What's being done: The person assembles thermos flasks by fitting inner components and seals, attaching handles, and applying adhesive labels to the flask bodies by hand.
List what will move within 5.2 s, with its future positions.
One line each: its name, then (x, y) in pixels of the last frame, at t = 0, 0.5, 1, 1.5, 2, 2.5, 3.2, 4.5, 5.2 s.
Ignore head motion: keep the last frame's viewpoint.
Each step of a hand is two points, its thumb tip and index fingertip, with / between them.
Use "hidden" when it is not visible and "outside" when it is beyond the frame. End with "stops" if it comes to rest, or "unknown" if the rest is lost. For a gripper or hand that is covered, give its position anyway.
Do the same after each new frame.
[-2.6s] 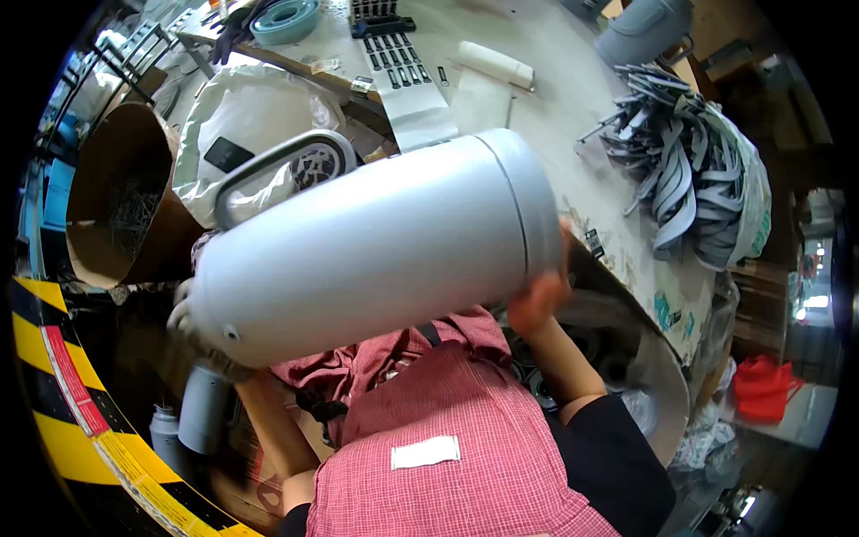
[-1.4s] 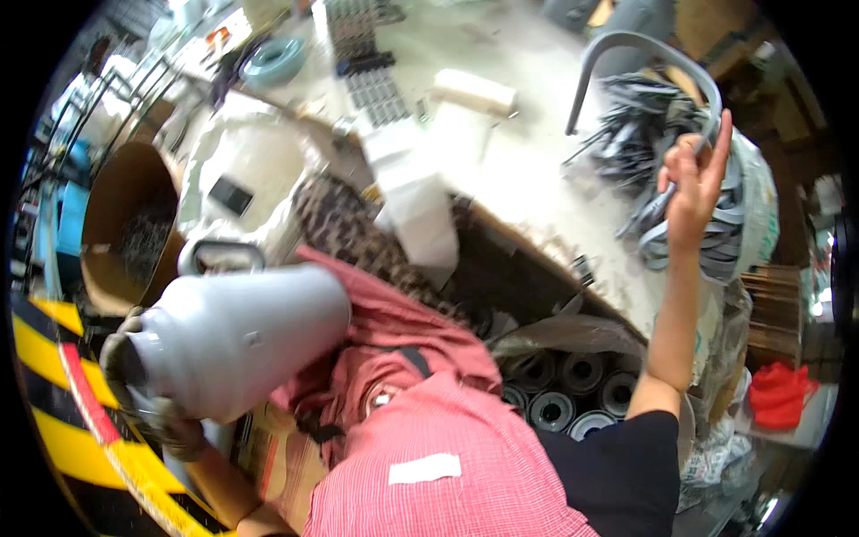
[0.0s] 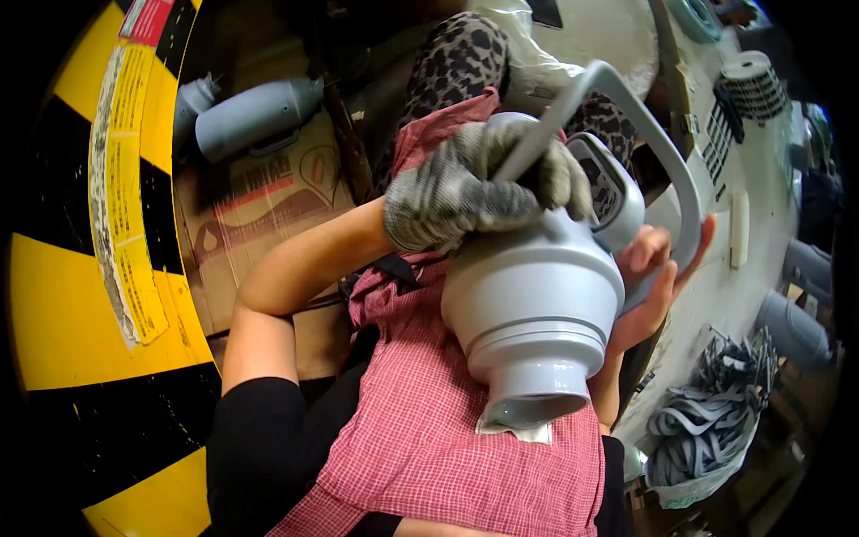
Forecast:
grey thermos flask body: (534, 289) (530, 296) (564, 262) (710, 127) (812, 187) (807, 164) stops
grey thermos flask body: (255, 118) (255, 118) (255, 118) (255, 118) (255, 118) (255, 118) (252, 122) (384, 68) hidden
grey U-shaped carry handle: (611, 81) (639, 73) (646, 109) (598, 157) hidden hidden hidden hidden hidden
left hand: (551, 211)/(557, 198) (522, 247)/(550, 198) (459, 230)/(473, 173) (468, 92)/(481, 59) (370, 114)/(367, 102) (353, 144)/(356, 139) (320, 86)/(317, 73) (399, 133)/(424, 99) outside
right hand: (680, 266)/(704, 206) (704, 326)/(705, 237) (694, 301)/(679, 176) (763, 192)/(752, 174) (812, 200)/(809, 210) (773, 152)/(786, 150) (657, 166)/(661, 139) (394, 207)/(396, 173) (633, 29)/(629, 25)

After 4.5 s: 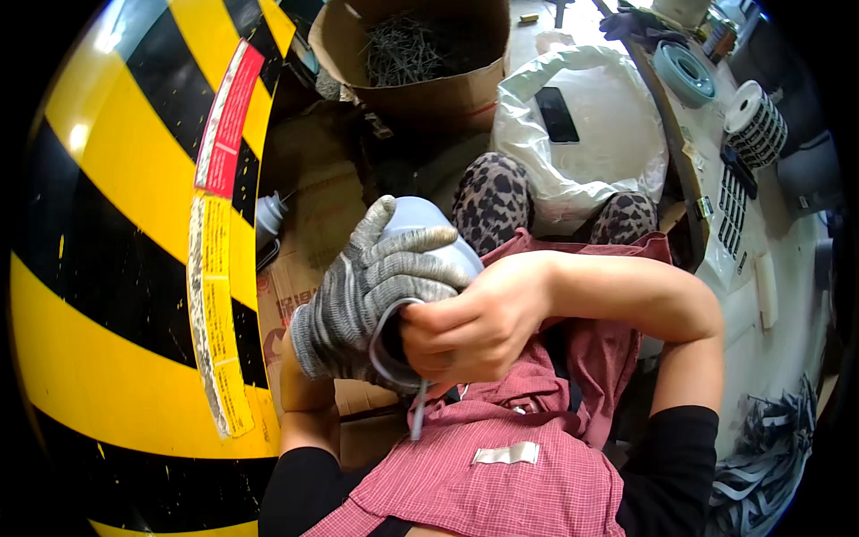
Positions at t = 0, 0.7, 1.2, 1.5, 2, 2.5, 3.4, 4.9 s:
grey thermos flask body: (423, 262) (329, 2) (461, 207) (568, 283) (626, 337) (617, 310) (582, 310) (593, 323)
translucent white seal ring: hidden hidden hidden (641, 149) (629, 282) (567, 358) (583, 323) hidden
left hand: (439, 312)/(455, 283) (343, 111)/(325, 90) (379, 175)/(338, 123) (540, 295)/(531, 191) (578, 343)/(578, 294) (553, 330)/(553, 325) (578, 331)/(554, 308) (601, 326)/(614, 256)
right hand: (439, 364)/(439, 340) (636, 127)/(631, 124) (618, 142)/(614, 141) (646, 165)/(650, 162) (651, 304)/(648, 275) (563, 380)/(545, 365) (612, 311)/(602, 276) (606, 296)/(607, 273)

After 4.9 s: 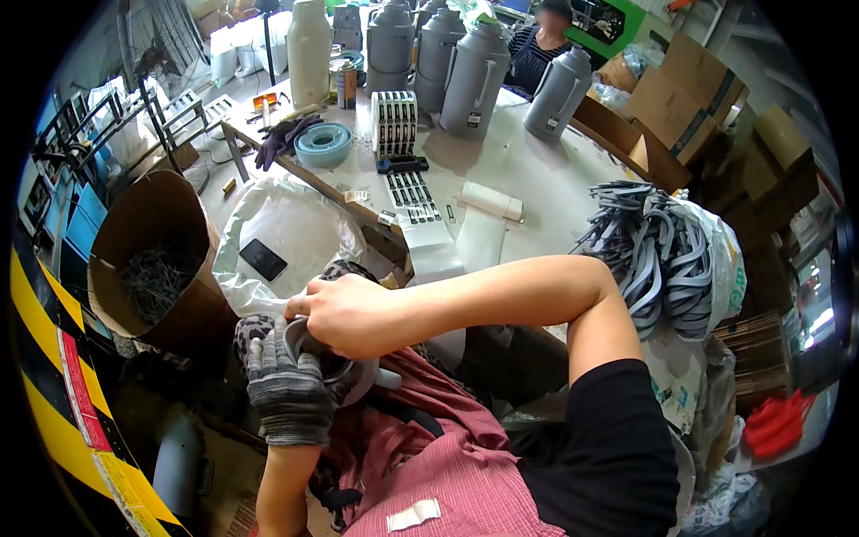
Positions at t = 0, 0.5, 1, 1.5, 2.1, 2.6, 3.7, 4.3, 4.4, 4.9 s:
grey thermos flask body: (342, 365) (339, 363) (342, 364) (329, 363) (324, 363) (323, 355) (326, 365) (313, 395) (331, 391) (324, 371)
left hand: (352, 361)/(307, 319) (352, 373)/(312, 331) (353, 367)/(323, 329) (341, 369)/(318, 336) (337, 391)/(311, 372) (343, 375)/(299, 343) (357, 381)/(314, 320) (210, 301)/(232, 294) (248, 281)/(261, 284) (257, 266)/(266, 269)
right hand: (334, 343)/(324, 331) (352, 371)/(344, 362) (345, 354)/(342, 346) (336, 372)/(327, 360) (332, 335)/(319, 317) (328, 330)/(315, 313) (341, 370)/(344, 359) (484, 283)/(492, 250) (483, 281)/(492, 249) (495, 278)/(495, 271)

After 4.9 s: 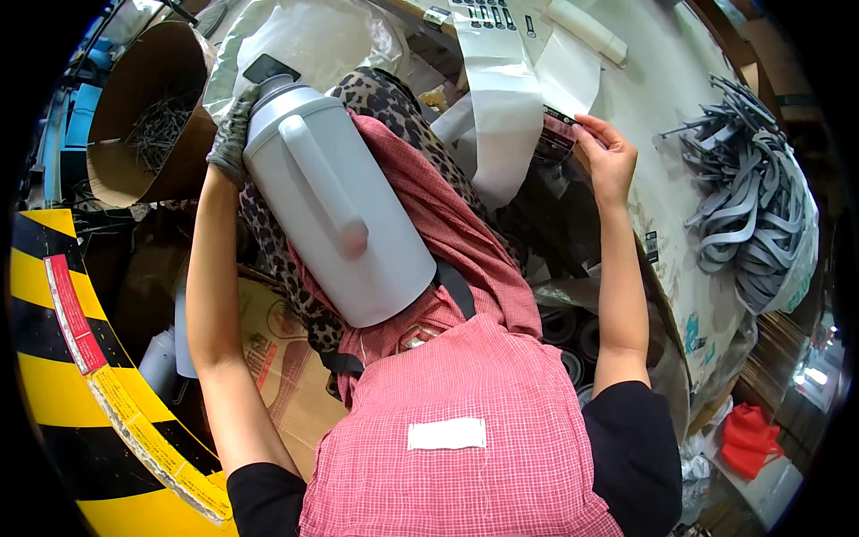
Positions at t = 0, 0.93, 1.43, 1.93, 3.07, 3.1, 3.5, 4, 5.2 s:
black rectangular label: (561, 125) (526, 225) (397, 264) (393, 262) hidden hidden hidden hidden hidden
narrow black brand sticker: hidden hidden hidden hidden (485, 13) (484, 15) (377, 136) (315, 143) (269, 139)
left hand: (253, 85)/(269, 86) (363, 318)/(316, 265) (391, 285)/(347, 256) (382, 285)/(389, 255) (258, 106)/(268, 92) (263, 97)/(272, 82) (269, 175)/(289, 159) (297, 143)/(291, 144) (252, 94)/(256, 84)
right hand: (576, 124)/(577, 114) (533, 223)/(535, 205) (399, 240)/(402, 225) (413, 225)/(431, 200) (483, 4)/outside (485, 3)/outside (373, 135)/(372, 121) (323, 132)/(326, 125) (587, 228)/(579, 226)

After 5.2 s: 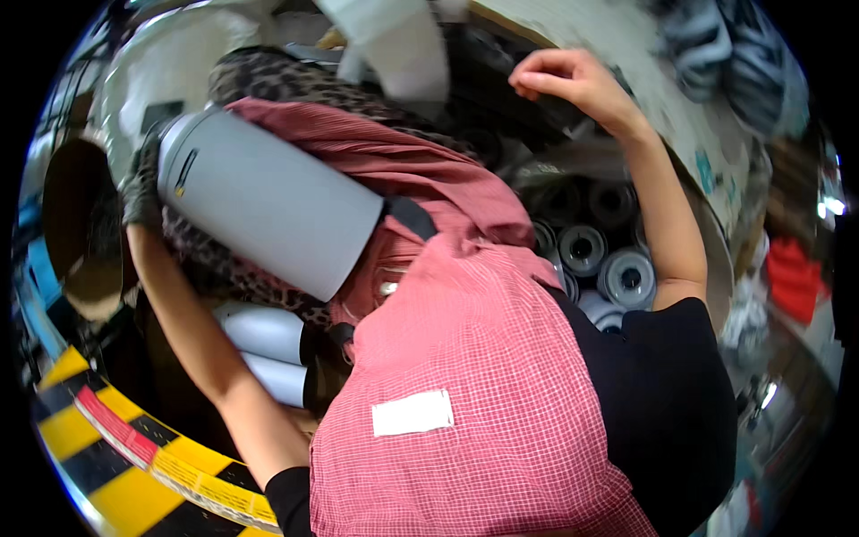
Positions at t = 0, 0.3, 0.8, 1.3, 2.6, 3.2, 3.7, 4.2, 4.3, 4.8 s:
grey thermos flask body: (268, 201) (252, 229) (214, 209) (300, 141) (201, 275) (232, 386) (214, 409) (278, 451) (288, 437) (280, 445)
grey U-shaped carry handle: hidden hidden hidden hidden hidden hidden (80, 177) (153, 246) (151, 234) (155, 246)
grey round base cap: hidden hidden (548, 198) (604, 34) (376, 228) hidden hidden hidden hidden hidden
narrow black brand sticker: (185, 173) (178, 285) (170, 304) (247, 267) hidden hidden hidden hidden hidden hidden
left hand: (147, 150)/(148, 139) (102, 219)/(107, 177) (95, 277)/(86, 255) (198, 227)/(171, 214) (118, 345)/(83, 248) (339, 410)/(165, 407) (336, 403)/(162, 404) (234, 358)/(236, 324) (243, 346)/(247, 323) (234, 355)/(225, 331)
right hand: (530, 87)/(522, 89) (564, 188)/(574, 180) (559, 180)/(560, 184) (652, 164)/(641, 67) (724, 49)/(721, 34) unknown

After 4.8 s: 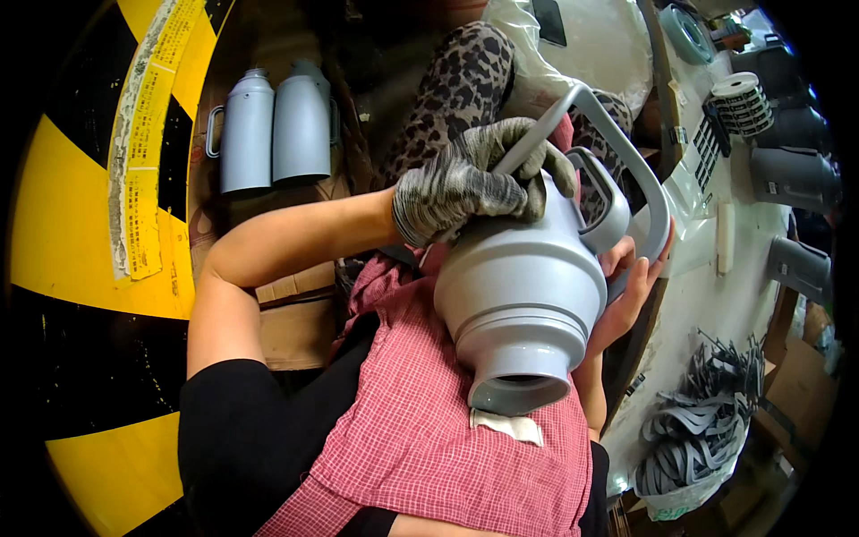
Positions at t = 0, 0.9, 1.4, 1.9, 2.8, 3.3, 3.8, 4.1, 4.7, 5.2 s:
grey thermos flask body: (521, 289) (692, 118) (784, 311) stops
grey thermos flask body: (302, 125) (302, 125) (302, 125) (302, 125) (369, 62) (549, 189) (576, 72) hidden (582, 54) (607, 75)
grey U-shaped carry handle: (591, 99) (451, 130) hidden hidden hidden hidden hidden hidden hidden hidden
grey round base cap: hidden (535, 264) (734, 291) hidden hidden hidden hidden hidden hidden hidden
left hand: (551, 205)/(538, 177) (511, 56)/(532, 26) (370, 112)/(372, 108) (331, 148)/(336, 150) (284, 132)/(307, 115) (607, 205)/(647, 34) outside outside (572, 111)/(530, 37) (577, 71)/outside
right hand: (642, 256)/(662, 213) (694, 162)/(680, 145) (770, 317)/(768, 334) (769, 305)/(767, 322) (637, 55)/(642, 10) (629, 144)/(629, 103) (715, 66)/(705, 22) (707, 45)/(711, 22) (597, 70)/(599, 74) (659, 66)/(656, 64)

